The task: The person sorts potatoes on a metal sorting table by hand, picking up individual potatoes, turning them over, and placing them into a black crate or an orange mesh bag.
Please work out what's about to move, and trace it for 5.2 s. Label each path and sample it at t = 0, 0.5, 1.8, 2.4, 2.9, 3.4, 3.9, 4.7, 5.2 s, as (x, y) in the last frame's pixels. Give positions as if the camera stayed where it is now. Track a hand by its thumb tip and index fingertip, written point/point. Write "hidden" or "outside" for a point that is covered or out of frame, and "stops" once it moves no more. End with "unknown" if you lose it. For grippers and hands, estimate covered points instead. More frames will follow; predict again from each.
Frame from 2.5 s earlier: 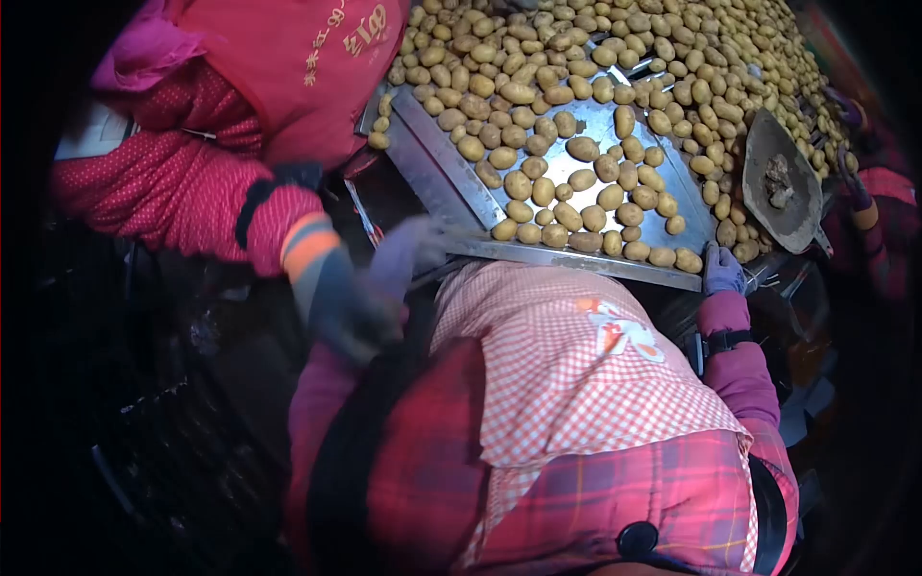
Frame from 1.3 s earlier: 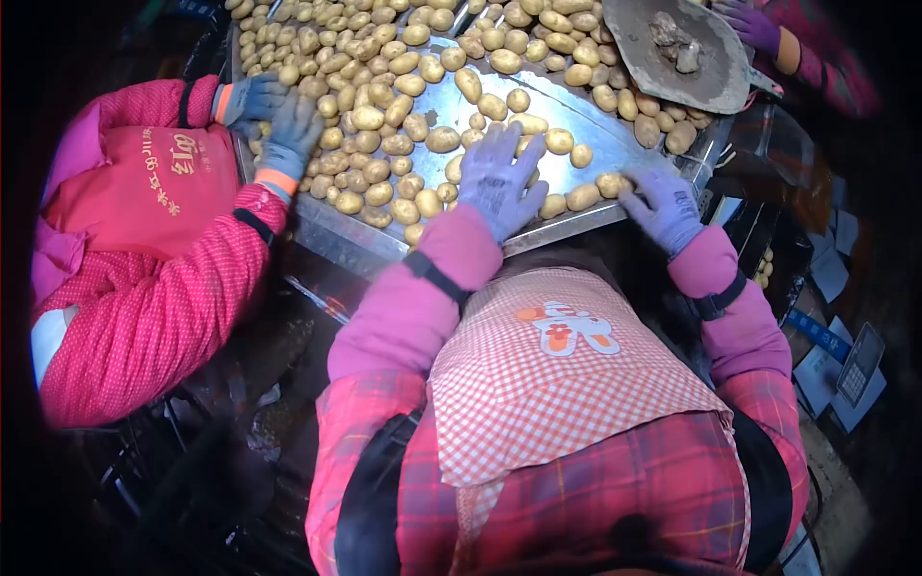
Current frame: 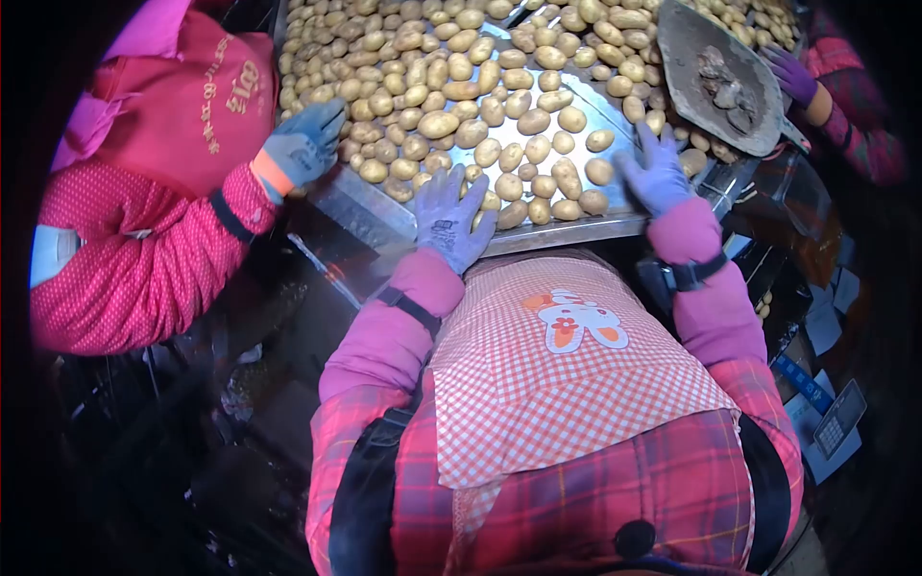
handful of potatoes: hidden hidden (477, 150) (437, 168) (441, 158) (435, 196) (441, 211) (436, 199) (388, 245)
left hand: (488, 214)/(483, 179) (486, 218)/(479, 182) (480, 156)/(483, 137) (479, 170)/(476, 153) (424, 156)/(446, 137) (408, 162)/(433, 167) (427, 171)/(456, 180) (424, 163)/(454, 156) (357, 222)/(382, 209)
right hand: (624, 156)/(645, 120) (570, 168)/(568, 146) (580, 185)/(567, 157) (482, 121)/(480, 83) (535, 138)/(520, 104) (508, 120)/(489, 93) (481, 9)/outside (385, 93)/(362, 75) (415, 188)/(385, 168)

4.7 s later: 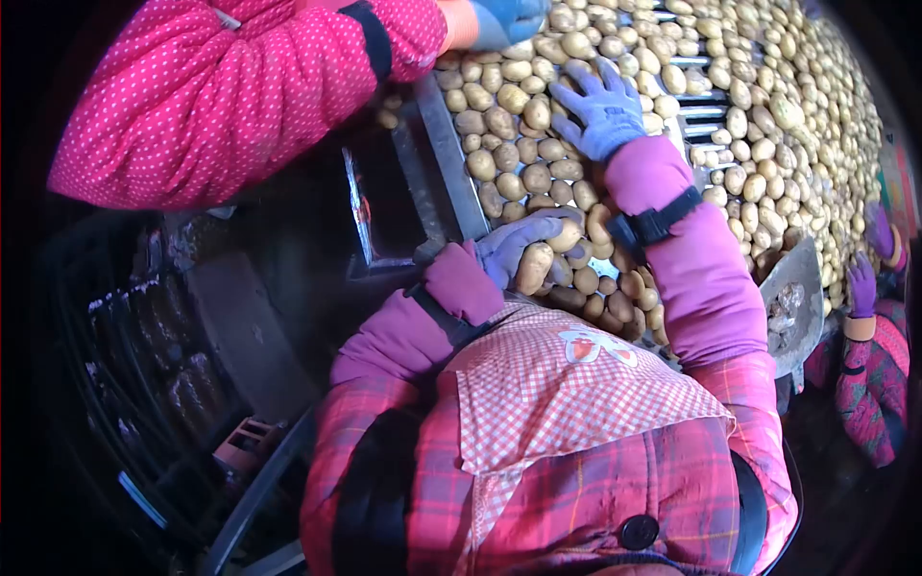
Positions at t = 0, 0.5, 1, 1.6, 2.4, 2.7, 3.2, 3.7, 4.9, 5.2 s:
handful of potatoes: (545, 256) (462, 252) (445, 285) (407, 297) (382, 273) (367, 237) (443, 227) hidden hidden hidden
small yellow potato: hidden hidden hidden hidden hidden hidden hidden (563, 300) (514, 275) (398, 210)
left hand: (563, 223)/(583, 231) (450, 210)/(480, 214) (423, 241)/(462, 247) (384, 259)/(423, 256) (343, 249)/(382, 237) (346, 219)/(367, 217) (446, 236)/(455, 220) (559, 319)/(574, 279) (518, 278)/(525, 244) (397, 220)/(391, 202)
right hand: (564, 116)/(559, 81) (532, 230)/(524, 193) (498, 152)/(488, 121) (488, 149)/(493, 119) (406, 293)/(391, 250) (483, 300)/(485, 272) (612, 314)/(638, 298) (596, 330)/(613, 303) (608, 356)/(612, 311) (659, 318)/(668, 299)

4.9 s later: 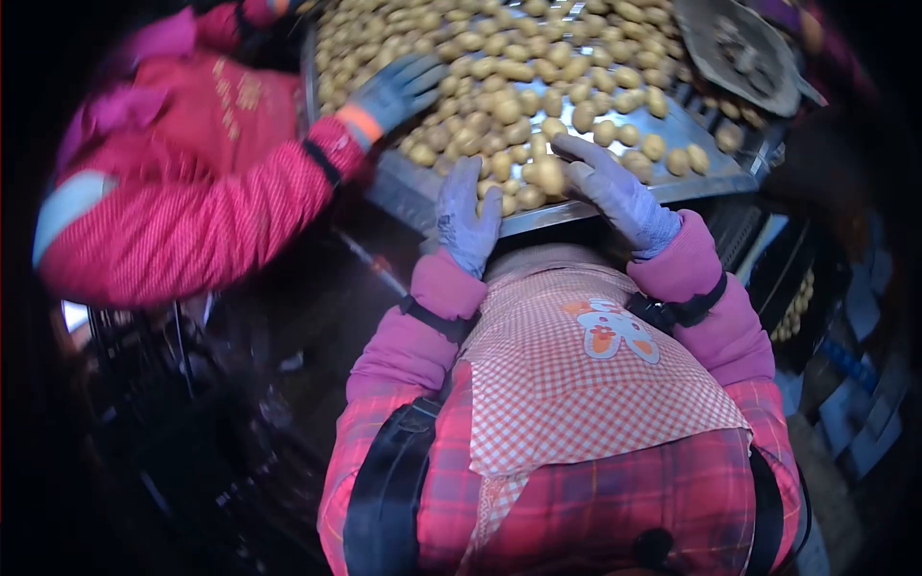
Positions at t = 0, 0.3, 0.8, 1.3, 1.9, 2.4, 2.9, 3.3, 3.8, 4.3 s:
grey scoop: (738, 52) (738, 52) (738, 52) (738, 52) (756, 108) (670, 335) (577, 424) (500, 449) (512, 445) (506, 439)
small yellow potato: (487, 190) (392, 229) hidden hidden hidden hidden hidden hidden hidden hidden
left hand: (493, 191)/(473, 162) (394, 234)/(385, 229) (498, 142)/(469, 108) (519, 141)/(496, 104) (556, 234)/(566, 181) (557, 237)/(571, 192) (554, 228)/(555, 181) (520, 176)/(508, 134) (500, 189)/(482, 148) (501, 200)/(485, 164)
right hand: (587, 168)/(568, 143) (629, 128)/(626, 112) (589, 134)/(597, 104) (804, 106)/(815, 82) (749, 195)/(766, 210) (615, 392)/(625, 401) (527, 449)/(534, 455) (472, 454)/(472, 457) (486, 459)/(486, 459) (478, 446)/(478, 448)

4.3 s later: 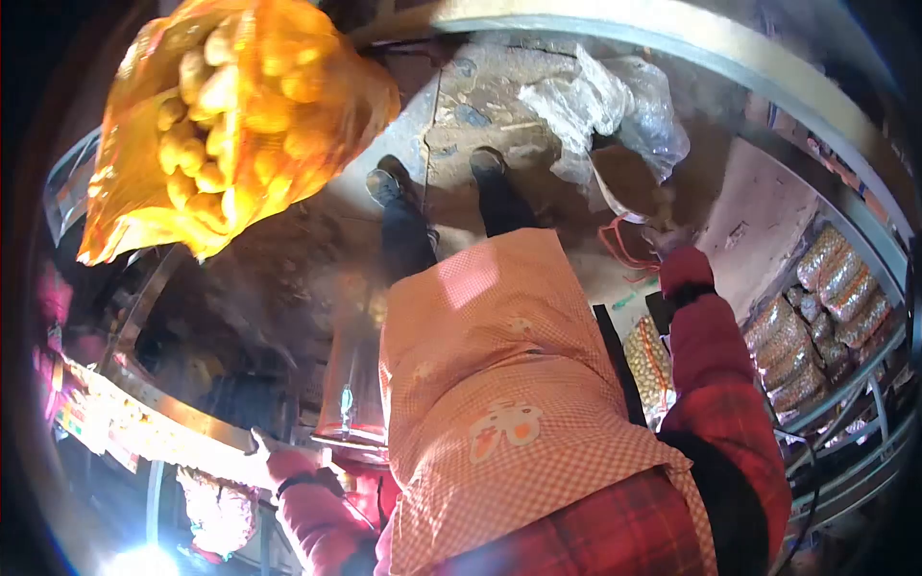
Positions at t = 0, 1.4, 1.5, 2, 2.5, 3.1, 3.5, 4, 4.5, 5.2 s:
grey scoop: (628, 181) (125, 444) (127, 445) (130, 443) (133, 458) hidden hidden hidden hidden hidden
large long potato: (174, 455) (174, 455) (174, 455) (174, 455) (179, 457) (180, 456) (132, 427) (296, 518) (411, 445) (468, 417)
left hand: (264, 445)/(262, 455) (249, 469)/(241, 467) (248, 471)/(242, 468) (234, 474)/(234, 478) (237, 454)/(242, 461) (232, 456)/(238, 464) (229, 460)/(234, 469) (302, 534)/(290, 520) (404, 452)/(418, 464) (456, 423)/(473, 434)
right hand: (647, 238)/(656, 231) (130, 432)/(120, 408) (128, 433)/(116, 409) (121, 425)/(110, 413) (174, 455)/(174, 466) (180, 462)/(179, 458) (123, 441)/(138, 432) (216, 485)/(222, 474) (268, 471)/(273, 480) (283, 466)/(279, 461)

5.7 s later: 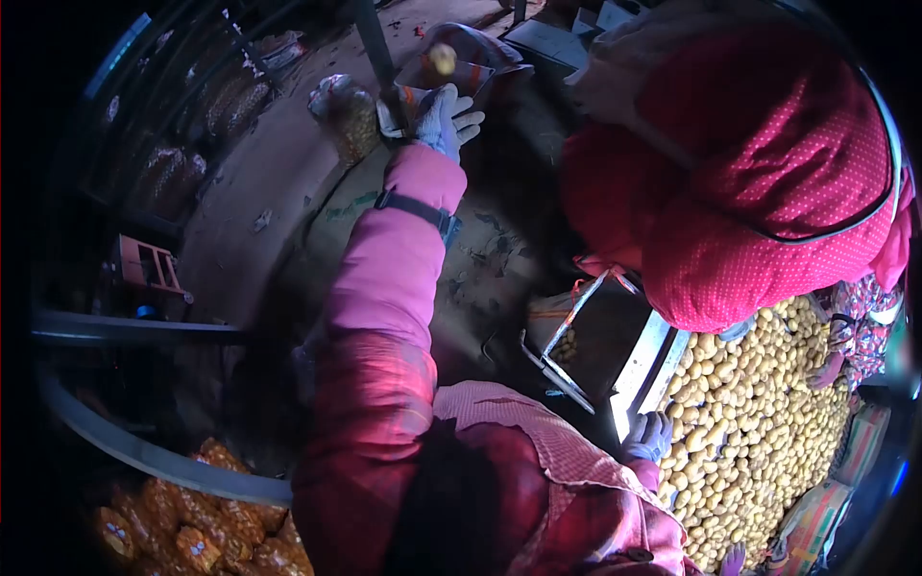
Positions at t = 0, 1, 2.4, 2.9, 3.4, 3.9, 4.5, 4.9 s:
left hand: (449, 94)/(455, 98) (646, 378)/(641, 367) (650, 455)/(675, 435) (653, 461)/(678, 441) (653, 458)/(677, 440) (693, 488)/(695, 485) (702, 484)/(692, 497) (705, 481)/(693, 498)
right hand: (642, 419)/(651, 416) (671, 447)/(681, 440) (694, 501)/(714, 495) (686, 538)/(698, 543) (690, 524)/(701, 518) (685, 520)/(700, 508) (668, 559)/(676, 558) (675, 546)/(679, 544)

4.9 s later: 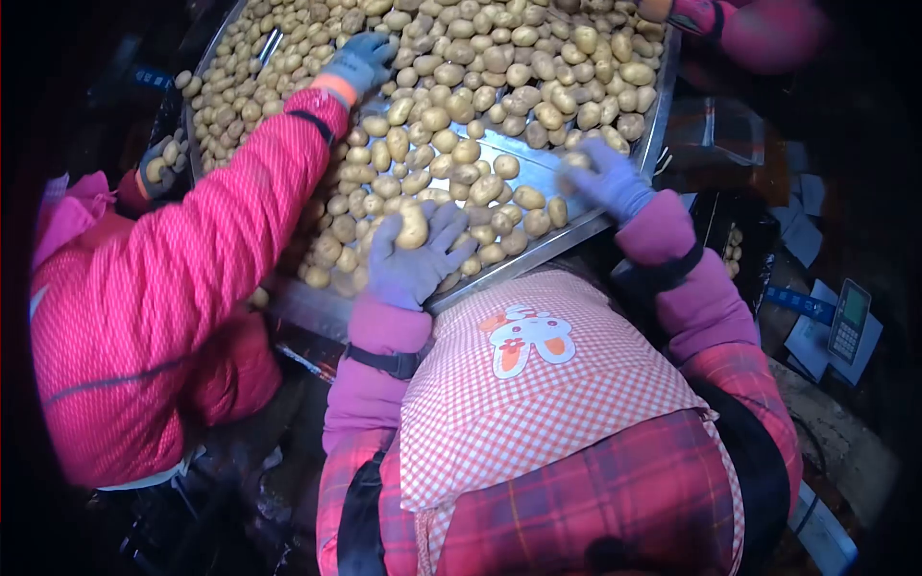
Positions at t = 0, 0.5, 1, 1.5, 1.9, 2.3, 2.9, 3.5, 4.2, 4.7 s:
handful of potatoes: (412, 226) (433, 235) (456, 227) (458, 230) (451, 229) (483, 226) (485, 219) (496, 198) (590, 238) (727, 284)
left hand: (391, 214)/(438, 204) (394, 220)/(437, 207) (420, 210)/(452, 196) (418, 203)/(458, 199) (415, 205)/(451, 202) (450, 198)/(486, 194) (452, 183)/(496, 178) (464, 181)/(502, 170) (603, 252)/(602, 200) (609, 245)/(626, 219)
right hand: (564, 174)/(570, 154) (537, 155)/(537, 117) (599, 164)/(603, 136) (620, 128)/(620, 110) (646, 128)/(642, 102) (601, 145)/(610, 121) (565, 161)/(566, 136) (514, 172)/(493, 152) (599, 242)/(581, 209) (749, 295)/(737, 274)

